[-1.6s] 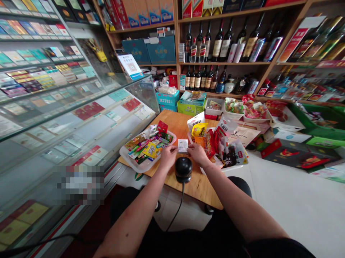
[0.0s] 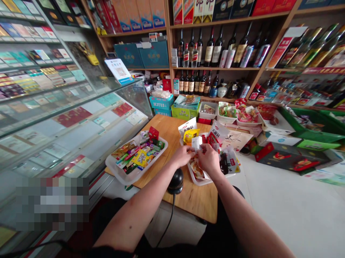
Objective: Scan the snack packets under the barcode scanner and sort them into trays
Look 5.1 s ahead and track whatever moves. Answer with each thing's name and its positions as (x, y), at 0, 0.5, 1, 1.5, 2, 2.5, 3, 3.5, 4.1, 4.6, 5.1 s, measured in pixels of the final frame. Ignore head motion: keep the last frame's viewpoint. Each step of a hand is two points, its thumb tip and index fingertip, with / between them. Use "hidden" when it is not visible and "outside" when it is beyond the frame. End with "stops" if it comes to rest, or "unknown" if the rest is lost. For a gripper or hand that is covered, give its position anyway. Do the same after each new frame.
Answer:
small white snack packet: (196, 143) (195, 155) stops
long red snack stick: hidden hidden (135, 150) (132, 150) (136, 144) (160, 156) (163, 155) (165, 156) stops
black barcode scanner: (175, 181) (175, 181) (172, 179) (169, 177) (165, 175) stops
left hand: (195, 154)/(196, 153) (187, 152)/(188, 151) (130, 156)/(130, 154) (127, 158)/(127, 158) (129, 154)/(131, 152) (147, 162)/(152, 157) (151, 156)/(152, 155) (154, 158)/(155, 156) (153, 159)/(155, 157) (153, 158)/(155, 157) (153, 157)/(154, 154)
right hand: (199, 151)/(201, 147) (200, 153)/(199, 150) (170, 183)/(179, 167) (164, 181)/(170, 165) (159, 179)/(166, 163) (169, 152)/(172, 151) unknown

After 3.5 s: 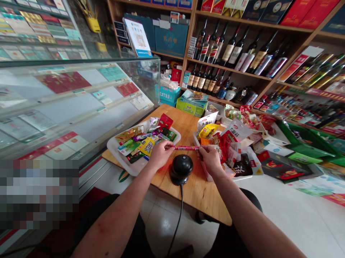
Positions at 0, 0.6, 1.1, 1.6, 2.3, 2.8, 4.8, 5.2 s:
long red snack stick: (185, 148) (185, 148) (185, 148) (186, 147) (213, 159) (231, 154) (228, 156) (228, 156)
yellow snack packet: (147, 146) (147, 146) (147, 146) (147, 146) (147, 146) (147, 146) (146, 140) (160, 138)
black barcode scanner: (181, 168) (181, 168) (181, 168) (181, 168) (181, 168) (181, 168) (182, 172) (189, 170)
left hand: (174, 148)/(174, 146) (172, 148)/(175, 147) (172, 148)/(174, 146) (174, 146)/(174, 143) (214, 147)/(211, 144) (249, 152)/(252, 149) (153, 142)/(149, 139) (178, 151)/(170, 141)
right hand: (199, 147)/(198, 149) (199, 148)/(199, 149) (200, 148)/(200, 148) (201, 149)/(201, 148) (235, 173)/(232, 170) (243, 176)/(242, 175) (175, 153)/(174, 146) (173, 155)/(171, 149)

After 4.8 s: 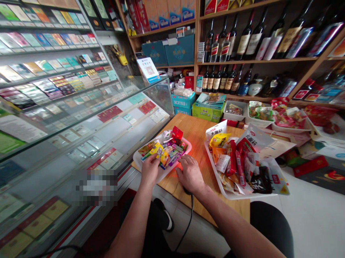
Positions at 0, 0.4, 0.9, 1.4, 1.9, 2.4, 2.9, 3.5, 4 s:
yellow snack packet: (160, 153) (167, 154) (179, 158) (184, 155) (186, 152) (187, 155) (187, 156) (198, 153) (241, 164)
left hand: (161, 157)/(159, 154) (172, 171)/(168, 161) (174, 170)/(174, 164) (176, 162)/(177, 160) (177, 156)/(179, 157) (178, 158)/(180, 159) (179, 158)/(180, 160) (185, 155)/(186, 155) (214, 155)/(215, 154)
right hand: (178, 168)/(177, 161) (173, 172)/(172, 166) (188, 165)/(187, 165) (194, 158)/(195, 164) (193, 156)/(195, 161) (193, 159)/(193, 162) (195, 159)/(194, 163) (201, 155)/(201, 156) (235, 166)/(234, 162)

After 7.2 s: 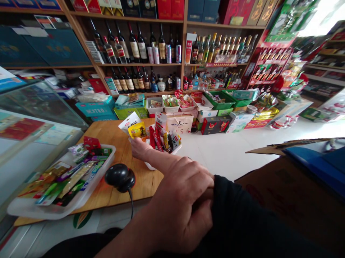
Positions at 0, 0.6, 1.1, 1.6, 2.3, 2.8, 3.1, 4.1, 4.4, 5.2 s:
thin green-blue snack stick: hidden hidden hidden hidden (58, 196) (58, 196) (58, 188) (60, 165) (85, 163) (96, 158)
left hand: (211, 199)/(219, 199) (224, 203)/(209, 205) (217, 205)/(205, 203) (207, 204)/(201, 200) (184, 207)/(178, 202) (150, 187)/(143, 188) (59, 177)/(66, 177) (56, 169)/(61, 162) (84, 166)/(84, 162) (84, 163)/(87, 162)

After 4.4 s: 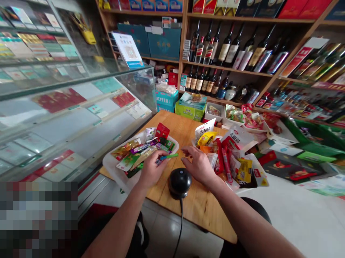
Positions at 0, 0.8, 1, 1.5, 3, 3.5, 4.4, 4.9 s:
thin green-blue snack stick: (168, 157) (178, 157) (178, 158) (177, 159) (202, 156) (224, 150) hidden hidden
left hand: (168, 160)/(169, 156) (171, 159)/(171, 157) (170, 158)/(170, 158) (169, 159)/(170, 158) (199, 163)/(199, 162) (223, 154)/(222, 151) (132, 173)/(131, 168) (126, 161)/(125, 162)
right hand: (184, 158)/(181, 152) (187, 155)/(184, 155) (186, 155)/(184, 158) (185, 158)/(182, 157) (207, 152)/(204, 149) unknown

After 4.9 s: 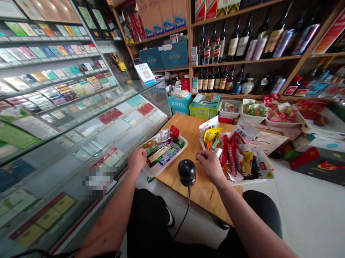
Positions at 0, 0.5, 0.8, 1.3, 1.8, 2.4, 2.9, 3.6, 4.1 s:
green and white snack packet: (150, 150) (169, 166) (174, 166) (180, 155) (180, 147) (182, 149) (183, 151) (188, 145) (219, 160)
left hand: (145, 152)/(145, 153) (162, 159)/(164, 158) (169, 157)/(172, 156) (175, 160)/(175, 164) (175, 150)/(175, 155) (176, 152)/(177, 156) (176, 153)/(178, 157) (182, 148)/(183, 149) (212, 159)/(213, 162)
right hand: (198, 155)/(197, 155) (183, 158)/(180, 154) (181, 165)/(180, 168) (187, 156)/(189, 163) (188, 150)/(188, 155) (188, 152)/(186, 156) (188, 153)/(187, 157) (196, 148)/(194, 152) (230, 165)/(229, 166)

